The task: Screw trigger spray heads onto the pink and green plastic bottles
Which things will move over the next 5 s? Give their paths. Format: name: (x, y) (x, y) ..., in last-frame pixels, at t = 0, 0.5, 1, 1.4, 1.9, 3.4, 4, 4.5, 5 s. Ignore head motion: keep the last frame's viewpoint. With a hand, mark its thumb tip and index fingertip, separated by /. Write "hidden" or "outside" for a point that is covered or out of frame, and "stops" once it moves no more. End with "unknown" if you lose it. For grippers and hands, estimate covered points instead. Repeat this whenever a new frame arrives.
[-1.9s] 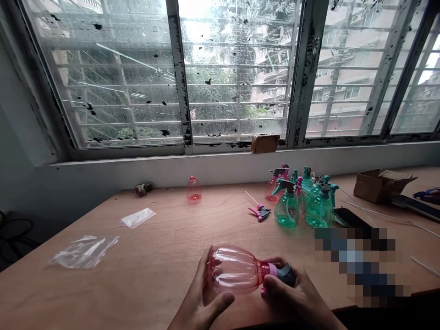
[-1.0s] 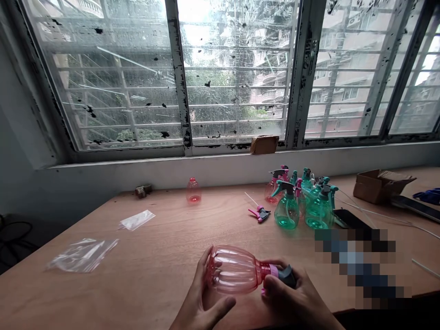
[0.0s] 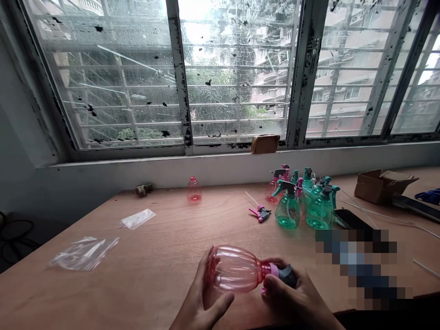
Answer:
left hand: (226, 289)/(212, 248) (229, 291)/(212, 247) (218, 278)/(210, 247) (222, 288)/(211, 247) (228, 294)/(212, 247) (223, 281)/(213, 247) (229, 292)/(214, 248) (226, 288)/(215, 248) (224, 287)/(214, 248)

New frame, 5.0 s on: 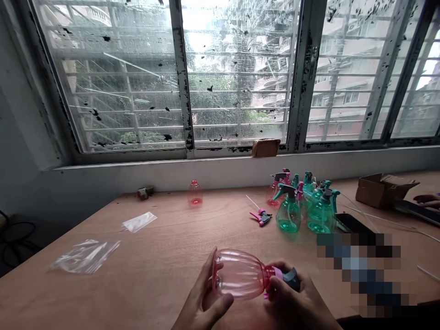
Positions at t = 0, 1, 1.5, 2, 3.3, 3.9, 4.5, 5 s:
left hand: (225, 291)/(215, 251) (221, 281)/(219, 255) (221, 285)/(212, 252) (223, 287)/(213, 252) (220, 285)/(214, 253) (221, 289)/(216, 254) (223, 292)/(215, 256) (224, 295)/(213, 251)

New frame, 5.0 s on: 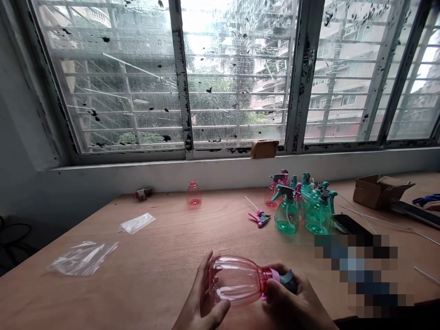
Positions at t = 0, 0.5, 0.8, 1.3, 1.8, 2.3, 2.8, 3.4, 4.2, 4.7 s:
left hand: (222, 297)/(211, 253) (222, 288)/(221, 257) (225, 298)/(214, 255) (223, 289)/(213, 257) (225, 296)/(213, 254) (223, 292)/(214, 255) (224, 300)/(213, 254) (221, 296)/(215, 255) (224, 295)/(213, 253) (219, 292)/(213, 255)

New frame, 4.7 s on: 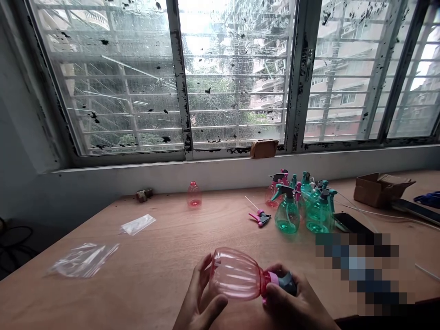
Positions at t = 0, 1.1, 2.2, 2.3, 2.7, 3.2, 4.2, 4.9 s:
pink translucent plastic bottle: (238, 274) (237, 276) (238, 274) (238, 275) (238, 273) (241, 282) (236, 290) (239, 299)
pink and grey trigger spray head: (283, 283) (283, 284) (283, 281) (283, 283) (282, 280) (283, 282) (282, 292) (283, 291)
left hand: (220, 292)/(214, 255) (223, 289)/(218, 254) (224, 295)/(214, 257) (222, 292)/(215, 256) (227, 294)/(216, 255) (229, 312)/(215, 255) (219, 312)/(213, 254) (231, 319)/(221, 267)
right hand: (266, 285)/(264, 283) (265, 286)/(265, 282) (268, 280)/(267, 280) (267, 283)/(265, 282) (267, 279)/(266, 277) (274, 272)/(270, 282) (272, 282)/(266, 288) (271, 276)/(272, 295)

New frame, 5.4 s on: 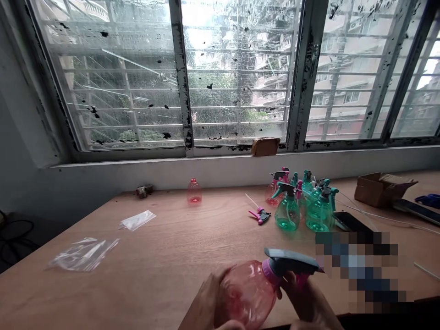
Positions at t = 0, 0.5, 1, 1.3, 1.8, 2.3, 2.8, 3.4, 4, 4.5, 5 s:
pink translucent plastic bottle: (246, 293) (261, 270) (294, 233) (299, 230) stops
pink and grey trigger spray head: (289, 265) (273, 235) (306, 207) (309, 203) stops
pink translucent plastic bottle: (195, 192) (195, 192) (195, 192) (195, 192) (198, 192) (185, 241) (209, 271) (206, 253) (204, 258) (204, 259) (226, 268)
pink and grey trigger spray head: (261, 215) (261, 215) (261, 215) (261, 215) (261, 215) (254, 219) (249, 269) (286, 256) (288, 257) (287, 260) (271, 267)
left hand: outside/(234, 267) outside/(244, 271) (244, 319)/(237, 267) (207, 206)/(205, 198) (203, 186)/(201, 181) (191, 239)/(180, 209) (224, 290)/(200, 252) (202, 260)/(191, 246) (186, 252)/(191, 245) (184, 254)/(190, 246) (212, 265)/(209, 247)
right hand: (288, 317)/(274, 276) (262, 275)/(269, 244) (292, 229)/(304, 212) (296, 240)/(317, 222) (248, 222)/(245, 211) (243, 221)/(244, 214) (249, 248)/(247, 231) (281, 252)/(283, 236) (285, 249)/(280, 241) (286, 250)/(282, 247) (268, 252)/(259, 259)

